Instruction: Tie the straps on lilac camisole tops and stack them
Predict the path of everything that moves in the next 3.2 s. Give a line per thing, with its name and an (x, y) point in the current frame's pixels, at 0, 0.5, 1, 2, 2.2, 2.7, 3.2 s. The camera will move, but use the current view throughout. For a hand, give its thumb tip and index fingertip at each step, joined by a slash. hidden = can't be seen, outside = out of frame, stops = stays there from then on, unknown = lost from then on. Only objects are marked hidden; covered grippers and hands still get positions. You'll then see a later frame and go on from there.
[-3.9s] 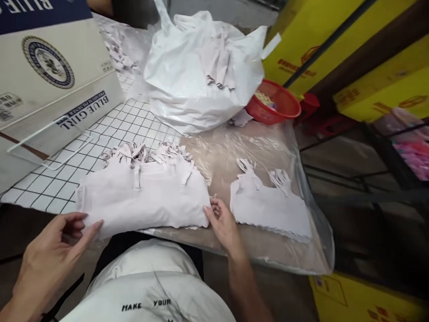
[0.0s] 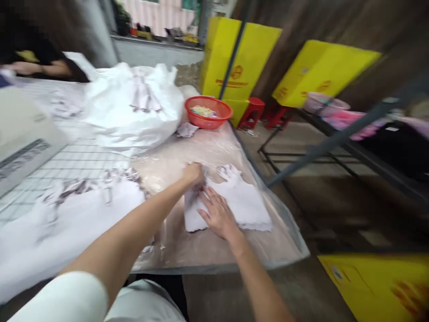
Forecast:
lilac camisole top: (231, 204) (143, 151) stops
lilac camisole top: (70, 228) (70, 228) (70, 228) (72, 215) (69, 214) (68, 213) (78, 222)
right hand: (199, 210)/(199, 195) (197, 204)/(195, 189) (124, 199)/(123, 189) (117, 189)/(118, 178) (120, 188)/(118, 178) (123, 190)/(121, 179) (137, 201)/(145, 191)

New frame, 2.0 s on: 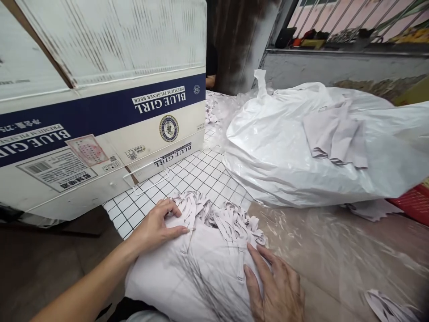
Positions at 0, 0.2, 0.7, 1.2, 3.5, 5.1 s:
lilac camisole top: (194, 273) (193, 272) (193, 268) (193, 280) hidden outside
left hand: (186, 226)/(178, 218) (185, 223)/(172, 219) (183, 221)/(177, 220) (143, 258)/(138, 240) unknown
right hand: (245, 268)/(246, 245) (247, 266)/(246, 244) (246, 267)/(247, 245) outside/(281, 305) unknown

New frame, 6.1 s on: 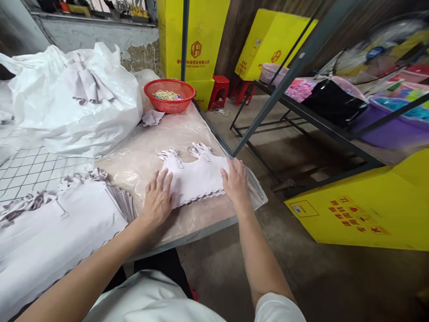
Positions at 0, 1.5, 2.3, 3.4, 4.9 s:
lilac camisole top: (57, 237) (57, 237) (57, 237) (64, 234) (18, 259)
left hand: (173, 190)/(169, 175) (165, 185)/(166, 175) (62, 220)/(64, 200) outside outside
right hand: (224, 170)/(227, 161) (213, 166)/(214, 163) (67, 220)/(49, 200) (116, 214)/(131, 205) (110, 235)/(120, 230)

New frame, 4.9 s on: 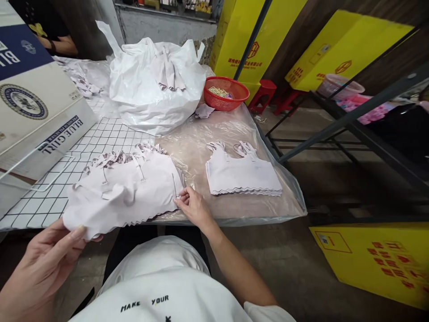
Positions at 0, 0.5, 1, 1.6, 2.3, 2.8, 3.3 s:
lilac camisole top: (124, 195) (122, 197) (206, 120) (234, 139) (241, 175) stops
right hand: (174, 200)/(180, 198) (168, 208)/(178, 213) (241, 113)/(239, 113) (266, 136)/(267, 138) (278, 180)/(281, 186) (278, 183)/(278, 187) unknown

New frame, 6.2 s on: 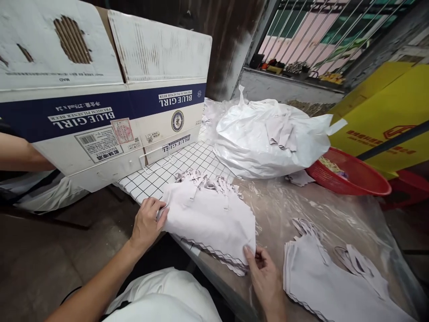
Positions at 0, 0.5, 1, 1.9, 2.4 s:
lilac camisole top: (208, 219) (216, 227) (341, 187) (356, 307) (346, 305)
left hand: (165, 207)/(166, 208) (180, 198)/(174, 197) (299, 161)/(299, 170) (319, 295)/(303, 267) (301, 286)/(294, 261)
right hand: (244, 244)/(245, 252) (279, 245)/(275, 251) (401, 208)/(406, 216) outside outside

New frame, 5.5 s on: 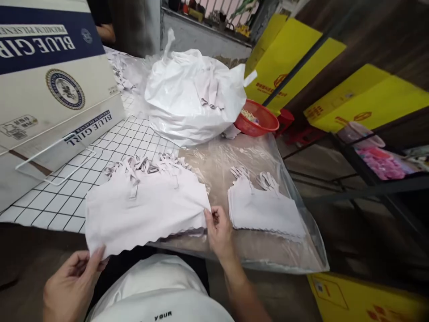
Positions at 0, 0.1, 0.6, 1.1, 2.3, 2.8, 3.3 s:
lilac camisole top: (146, 210) (151, 213) (184, 259) (248, 143) (286, 218) (276, 219) (273, 217)
left hand: (105, 246)/(97, 256) (111, 249)/(108, 251) (113, 269)/(104, 266) unknown
right hand: (207, 209)/(208, 216) (212, 213)/(213, 220) (251, 237)/(245, 237) (292, 148)/(296, 155) (306, 219)/(309, 226) (304, 226)/(300, 227) (305, 218)/(305, 212)

